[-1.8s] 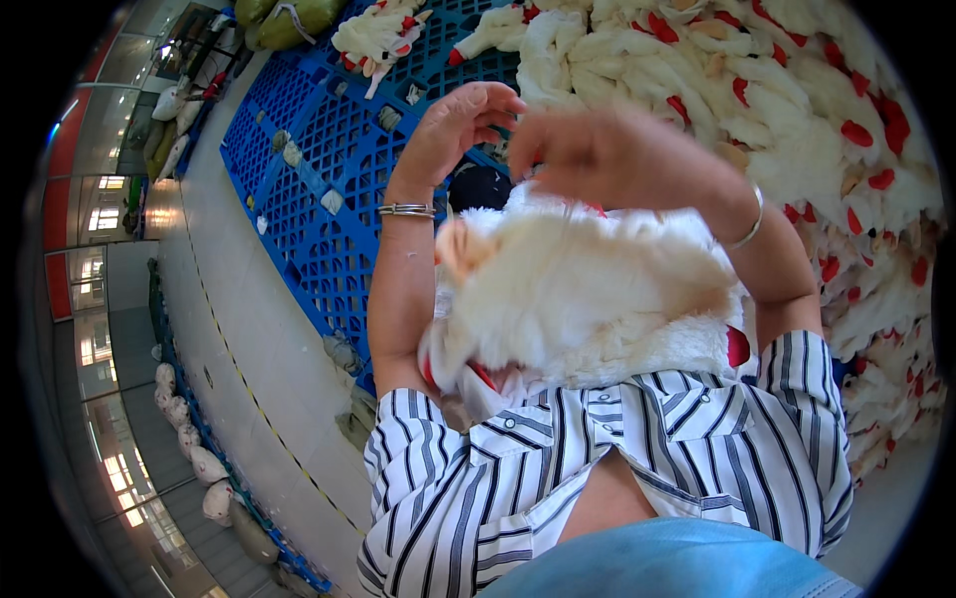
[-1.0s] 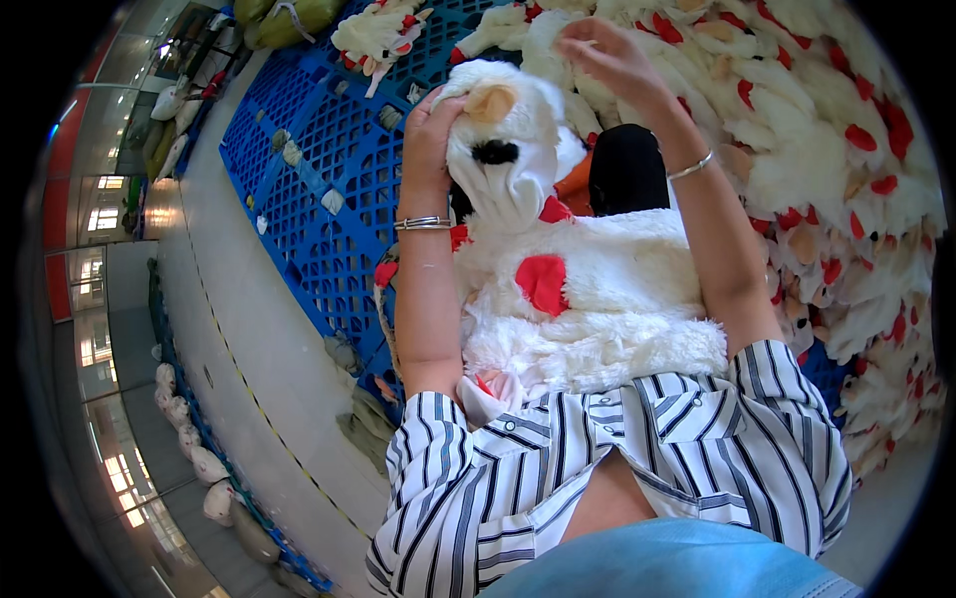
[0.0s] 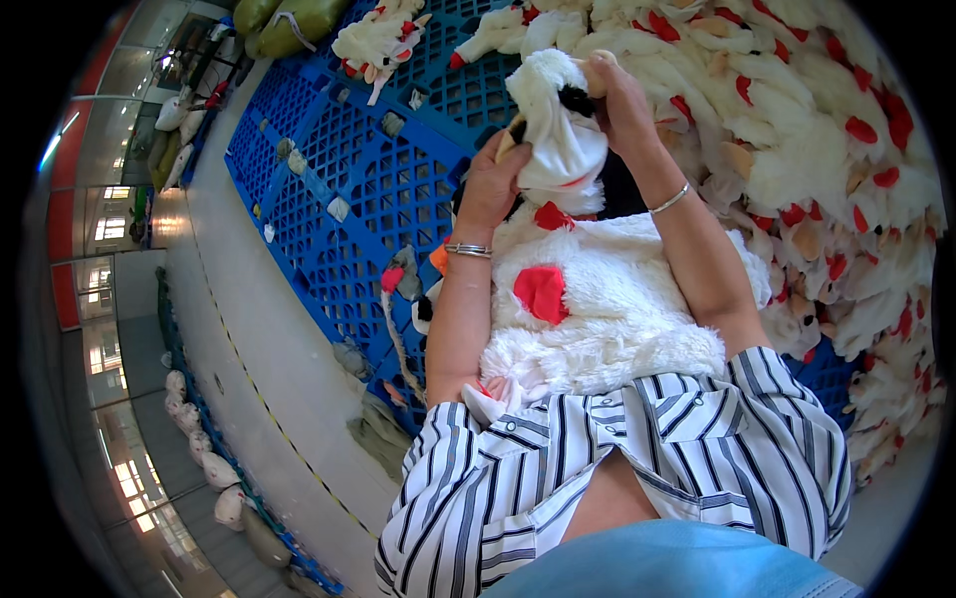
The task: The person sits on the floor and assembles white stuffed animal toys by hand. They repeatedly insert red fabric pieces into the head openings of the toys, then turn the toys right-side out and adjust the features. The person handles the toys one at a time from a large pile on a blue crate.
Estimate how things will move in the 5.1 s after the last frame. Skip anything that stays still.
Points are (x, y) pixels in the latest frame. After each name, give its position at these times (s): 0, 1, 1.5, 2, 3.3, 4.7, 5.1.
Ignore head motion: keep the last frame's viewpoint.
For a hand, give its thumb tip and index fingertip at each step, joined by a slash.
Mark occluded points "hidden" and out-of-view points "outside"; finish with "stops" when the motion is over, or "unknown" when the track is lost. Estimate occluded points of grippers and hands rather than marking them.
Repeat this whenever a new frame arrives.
white plush lamb skin with red feet: (557, 132) (543, 143) (552, 161) (526, 186) (518, 173) (515, 169) (530, 149)
left hand: (523, 138)/(528, 122) (407, 154)/(421, 148) (536, 155)/(527, 141) (489, 142)/(510, 148) (485, 146)/(508, 146) (481, 142)/(500, 136) (487, 146)/(497, 144)
right hand: (596, 59)/(579, 63) (627, 59)/(612, 49) (574, 73)/(556, 65) (512, 163)/(513, 149) (505, 182)/(530, 172) (537, 178)/(524, 168) (574, 97)/(567, 118)

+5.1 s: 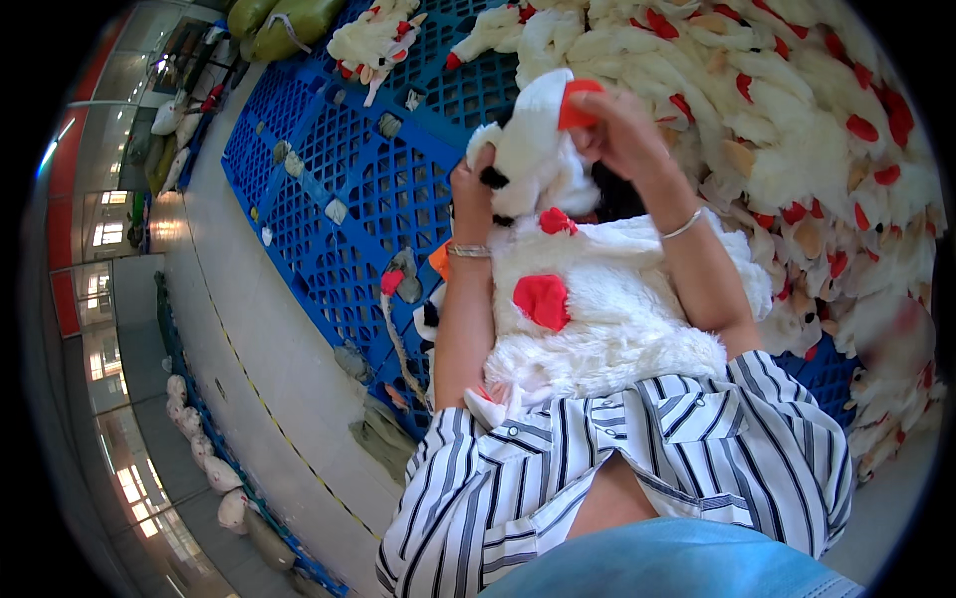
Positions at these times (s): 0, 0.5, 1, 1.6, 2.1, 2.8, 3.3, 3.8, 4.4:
white plush lamb skin with red feet: (533, 149) (510, 113) (595, 120) (585, 125) (589, 132) (570, 161) (579, 149) (563, 181) (562, 180)
left hand: (490, 146)/(500, 143) (444, 72)/(466, 59) (546, 150)/(539, 135) (530, 140)/(516, 115) (574, 169)/(567, 133) (582, 175)/(593, 156) (575, 193)/(564, 152) (547, 165)/(534, 150) (540, 153)/(542, 140)
right hand: (578, 97)/(571, 119) (543, 154)/(531, 132) (621, 79)/(612, 85) (626, 84)/(612, 86) (612, 94)/(590, 94) (577, 131)/(570, 134) (578, 127)/(579, 132) (558, 146)/(561, 134) (565, 131)/(567, 126)

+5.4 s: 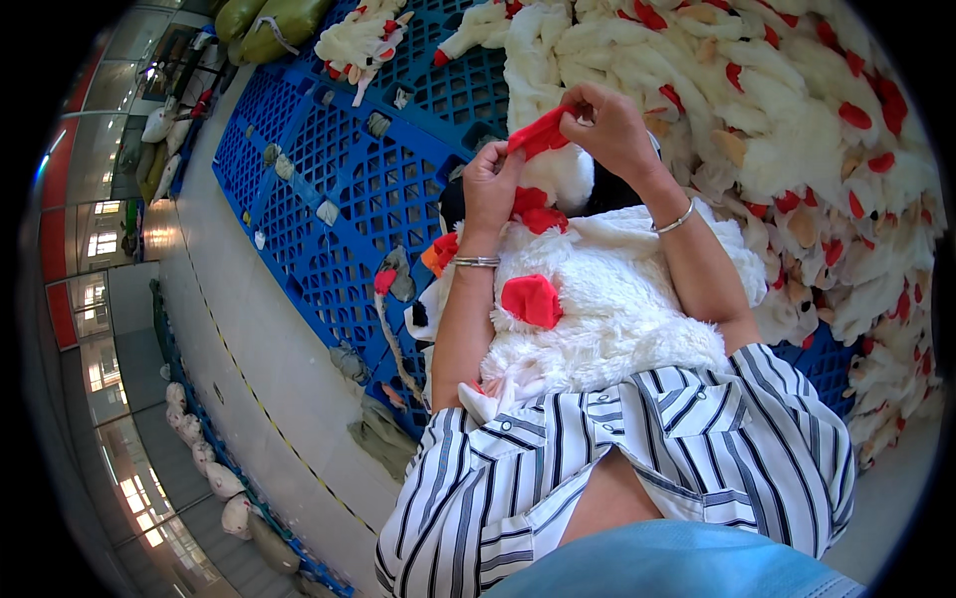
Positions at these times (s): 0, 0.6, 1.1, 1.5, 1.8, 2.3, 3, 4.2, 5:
left hand: (522, 149)/(524, 150) (521, 149)/(526, 153) (509, 140)/(514, 138) (503, 139)/(512, 137) (501, 140)/(509, 140) (547, 153)/(545, 148) (534, 153)/(539, 150) (515, 141)/(504, 129) (514, 143)/(520, 138)
right hand: (568, 118)/(570, 110) (571, 119)/(563, 111) (557, 134)/(546, 131) (549, 145)/(541, 142) (548, 150)/(542, 141) (549, 137)/(548, 133) (548, 136)/(544, 139) (553, 147)/(550, 142) (539, 132)/(539, 117)

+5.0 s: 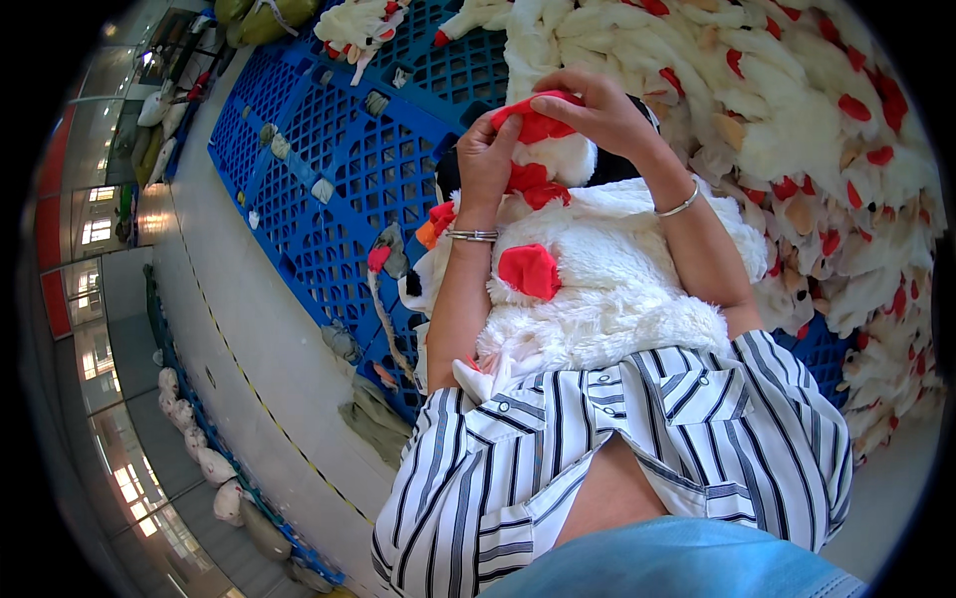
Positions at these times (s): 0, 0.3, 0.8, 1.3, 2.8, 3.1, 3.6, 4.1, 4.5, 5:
white plush lamb skin with red feet: (550, 152) (551, 153) (557, 139) (527, 116) (533, 141) (535, 143) (535, 143) (532, 138) (526, 134) (525, 142)
left hand: (516, 116)/(521, 112) (520, 119)/(524, 117) (498, 108)/(494, 96) (430, 72)/(433, 60) (470, 95)/(470, 94) (484, 98)/(488, 97) (469, 102)/(479, 96) (460, 102)/(472, 97) (451, 101)/(457, 94) (436, 99)/(452, 92)
right hand: (542, 105)/(542, 92) (544, 103)/(555, 106) (556, 72)/(545, 73) (484, 66)/(482, 57) (487, 91)/(483, 84) (494, 87)/(483, 81) (494, 103)/(489, 91) (501, 98)/(505, 91) (499, 86)/(517, 82) (480, 104)/(490, 104)

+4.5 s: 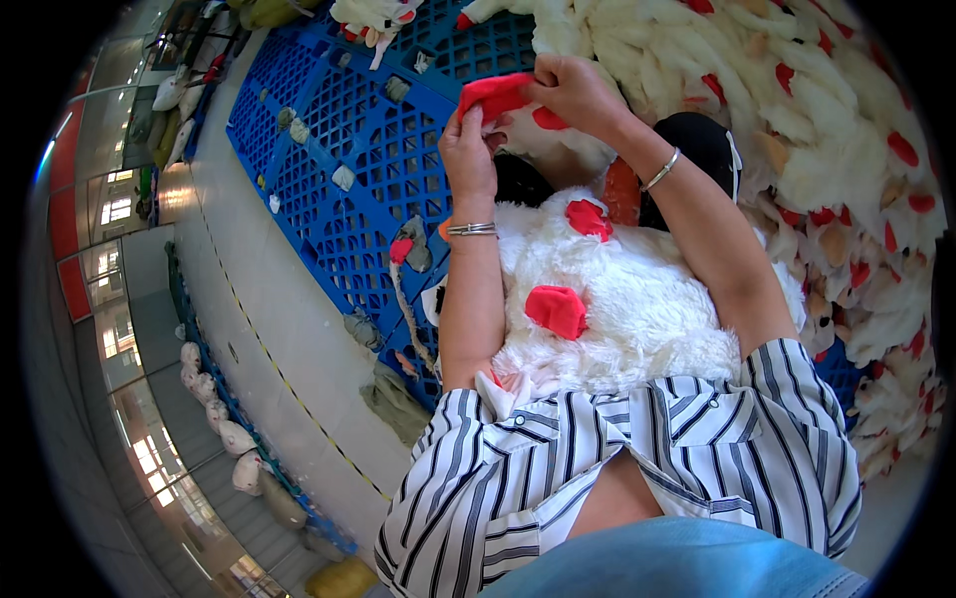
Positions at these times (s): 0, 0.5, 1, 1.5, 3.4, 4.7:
white plush lamb skin with red feet: (553, 141) (552, 150) (558, 154) (568, 151) (569, 17) (569, 17)
white plush lamb skin with red feet: (618, 318) (618, 318) (618, 318) (618, 318) (618, 318) (672, 227)
left hand: (473, 105)/(481, 97) (457, 104)/(475, 96) (493, 105)/(500, 104) (511, 107)/(516, 100) (459, 96)/(468, 88) (554, 224)/(583, 186)
right hand: (525, 91)/(544, 87) (505, 113)/(515, 110) (514, 104)/(515, 105) (515, 103)/(514, 112) unknown

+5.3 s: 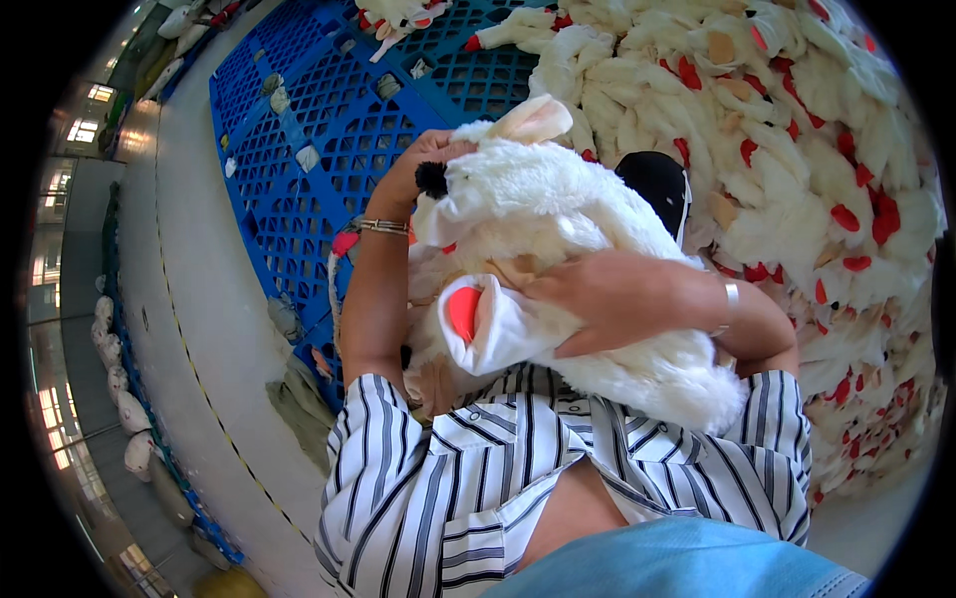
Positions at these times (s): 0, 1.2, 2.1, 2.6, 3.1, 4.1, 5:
white plush lamb skin with red feet: (575, 254) (542, 112) (574, 138) (568, 129) (570, 129) (576, 148) (546, 155)
left hand: (471, 142)/(486, 146) (497, 57)/(517, 65) (514, 108)/(516, 119) (460, 78)/(472, 86) (469, 91)/(470, 73) (557, 151)/(555, 138) (520, 123)/(525, 128)
right hand: (565, 344)/(538, 299) (591, 58)/(566, 74) (655, 66)/(639, 66) (659, 66)/(646, 66) (649, 66)/(635, 65) (604, 69)/(588, 74) (541, 120)/(538, 112)

